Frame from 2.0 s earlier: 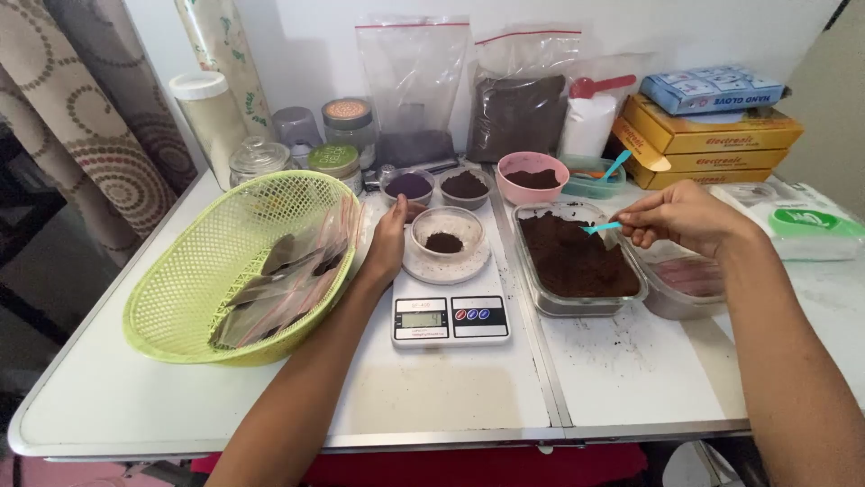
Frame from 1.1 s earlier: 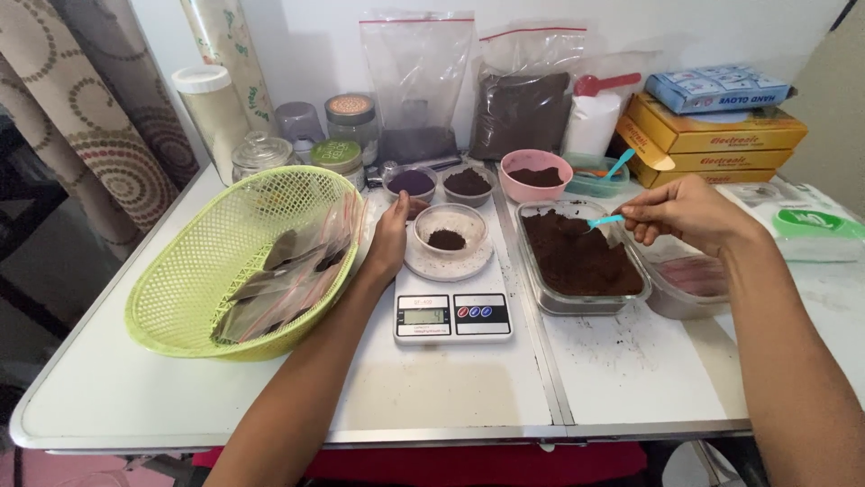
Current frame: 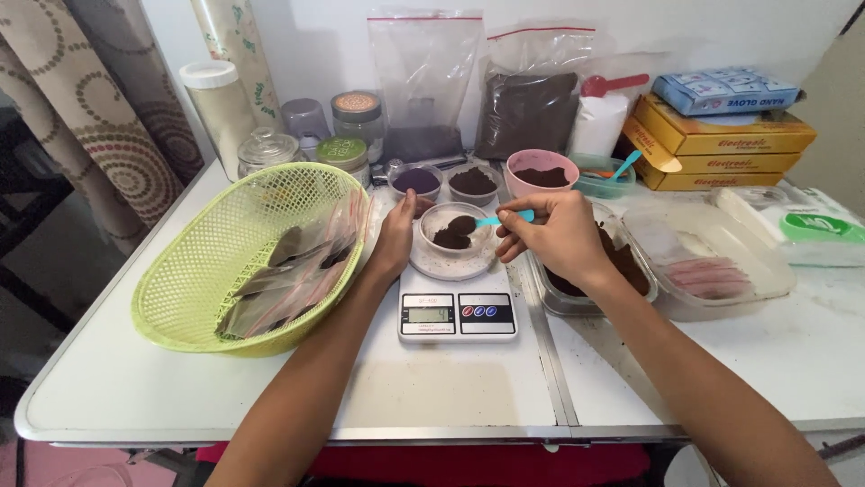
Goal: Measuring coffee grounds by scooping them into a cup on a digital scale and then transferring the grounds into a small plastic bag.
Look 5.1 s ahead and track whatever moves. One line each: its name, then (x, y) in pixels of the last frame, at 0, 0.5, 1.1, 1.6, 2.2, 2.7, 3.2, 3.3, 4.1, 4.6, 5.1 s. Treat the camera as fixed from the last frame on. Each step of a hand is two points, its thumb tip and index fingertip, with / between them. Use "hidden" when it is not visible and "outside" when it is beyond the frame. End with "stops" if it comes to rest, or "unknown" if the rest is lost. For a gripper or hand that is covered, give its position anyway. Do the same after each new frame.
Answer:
turquoise plastic spoon: (492, 221) (491, 224) (500, 215) (534, 183) (616, 177) (599, 217) (588, 245) (592, 238) (493, 215) (604, 181) (608, 214)
left hand: (408, 188)/(436, 204) (406, 188)/(436, 203) (406, 188)/(436, 204) (404, 188)/(434, 203) (403, 189)/(432, 206) (390, 185)/(419, 200) (385, 184)/(416, 196) (389, 185)/(416, 199) (391, 187)/(419, 201) stops
right hand: (501, 217)/(495, 211) (498, 222)/(488, 219) (513, 216)/(502, 214) (548, 182)/(550, 169) (639, 154)/(626, 165) (609, 186)/(600, 209) (579, 217)/(599, 243) (588, 204)/(601, 231) (506, 199)/(502, 211) (619, 159)/(609, 175) (601, 204)/(602, 221)

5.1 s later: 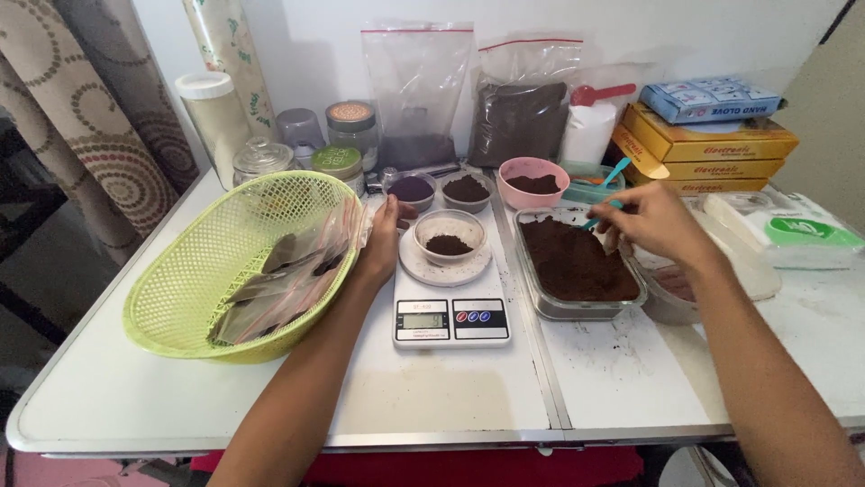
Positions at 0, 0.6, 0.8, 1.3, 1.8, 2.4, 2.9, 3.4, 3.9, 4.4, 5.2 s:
turquoise plastic spoon: (599, 219) (582, 255) (572, 255) (580, 228) (587, 244) (585, 251) (594, 233) (582, 263) (600, 221) (602, 224) (609, 221)
right hand: (592, 209)/(593, 225) (587, 248)/(577, 259) (561, 240)/(583, 261) (578, 214)/(584, 233) (586, 237)/(586, 243) (579, 255)/(578, 258) (582, 239)/(585, 245) (567, 269)/(583, 276) (594, 213)/(607, 227) (601, 221)/(600, 228) (615, 214)/(611, 220)

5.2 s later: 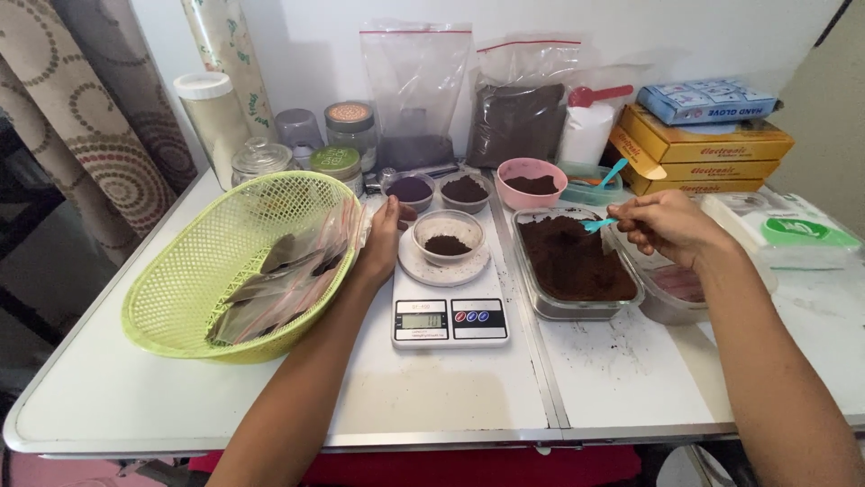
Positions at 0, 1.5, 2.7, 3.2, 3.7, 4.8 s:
turquoise plastic spoon: (607, 222) (501, 213) (529, 183) (625, 197) (583, 230) (504, 213)
right hand: (613, 215)/(609, 220) (508, 205)/(509, 213) (532, 176)/(533, 180) (633, 173)/(633, 193) (581, 209)/(591, 227) (513, 193)/(507, 205)

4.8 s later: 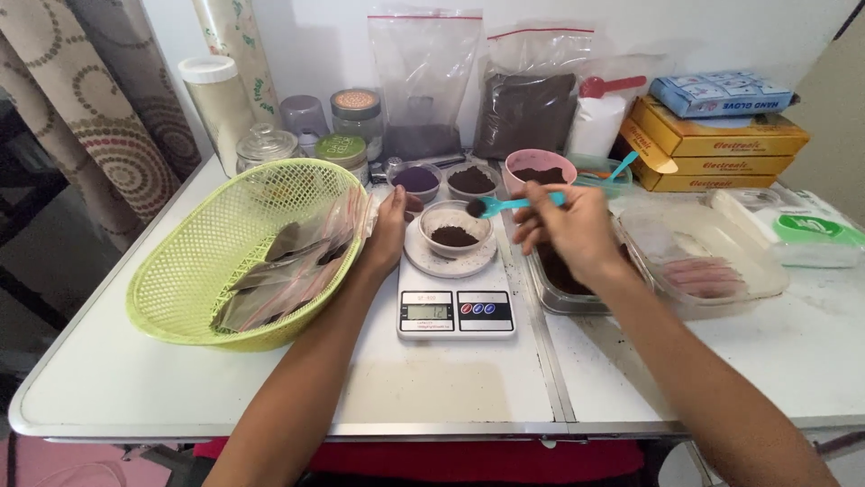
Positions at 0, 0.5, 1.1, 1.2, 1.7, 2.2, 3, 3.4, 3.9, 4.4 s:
turquoise plastic spoon: (514, 204) (558, 187) (605, 209) (596, 214) (616, 207) (607, 196) (495, 207) (507, 205) (559, 170) (617, 153)
right hand: (524, 184)/(517, 196) (560, 165)/(565, 180) (606, 187)/(606, 211) (595, 194)/(602, 217) (621, 184)/(614, 205) (621, 175)/(616, 189) (510, 197)/(500, 201) (528, 192)/(519, 197) (587, 155)/(575, 162) (645, 137)/(636, 144)

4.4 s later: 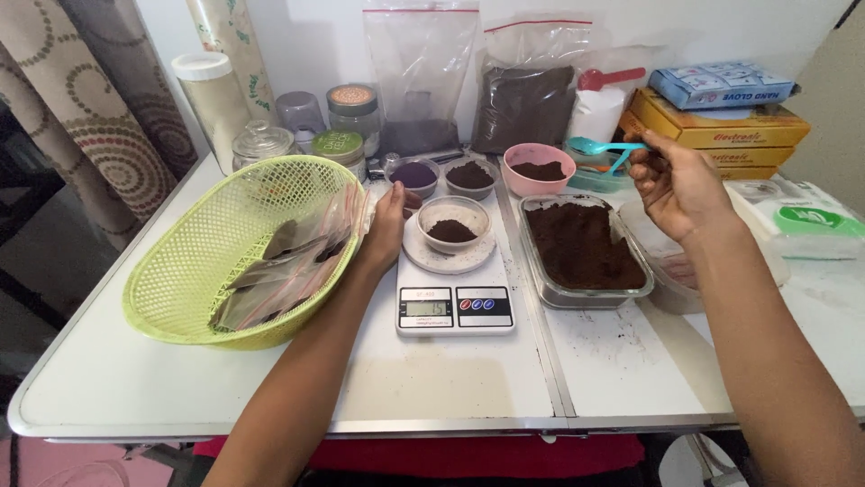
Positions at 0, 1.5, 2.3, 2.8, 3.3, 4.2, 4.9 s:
turquoise plastic spoon: (615, 146) (619, 191) (649, 187) (645, 191) (634, 213) (621, 195) (614, 193)
right hand: (644, 130)/(634, 137) (629, 178)/(622, 185) (665, 185)/(660, 186) (662, 194)/(659, 195) (657, 215)/(648, 209) (635, 198)/(631, 194) (630, 196)/(625, 189)

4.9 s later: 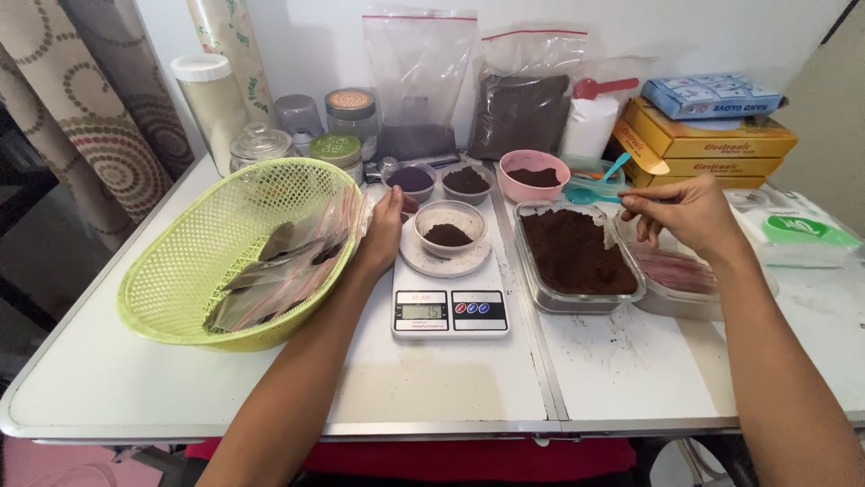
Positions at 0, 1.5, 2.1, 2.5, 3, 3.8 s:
turquoise plastic spoon: (610, 199) (564, 198) (598, 215) (619, 215) (628, 211) (628, 211)
left hand: (395, 186)/(419, 206) (402, 179)/(424, 196) (408, 181)/(427, 195) (422, 176)/(439, 192) (453, 173)/(467, 181) (538, 215)/(533, 183)
right hand: (625, 203)/(620, 195) (566, 203)/(560, 197) (598, 216)/(595, 215) (599, 216)/(617, 213) (666, 250)/(655, 247) (629, 182)/(628, 155)

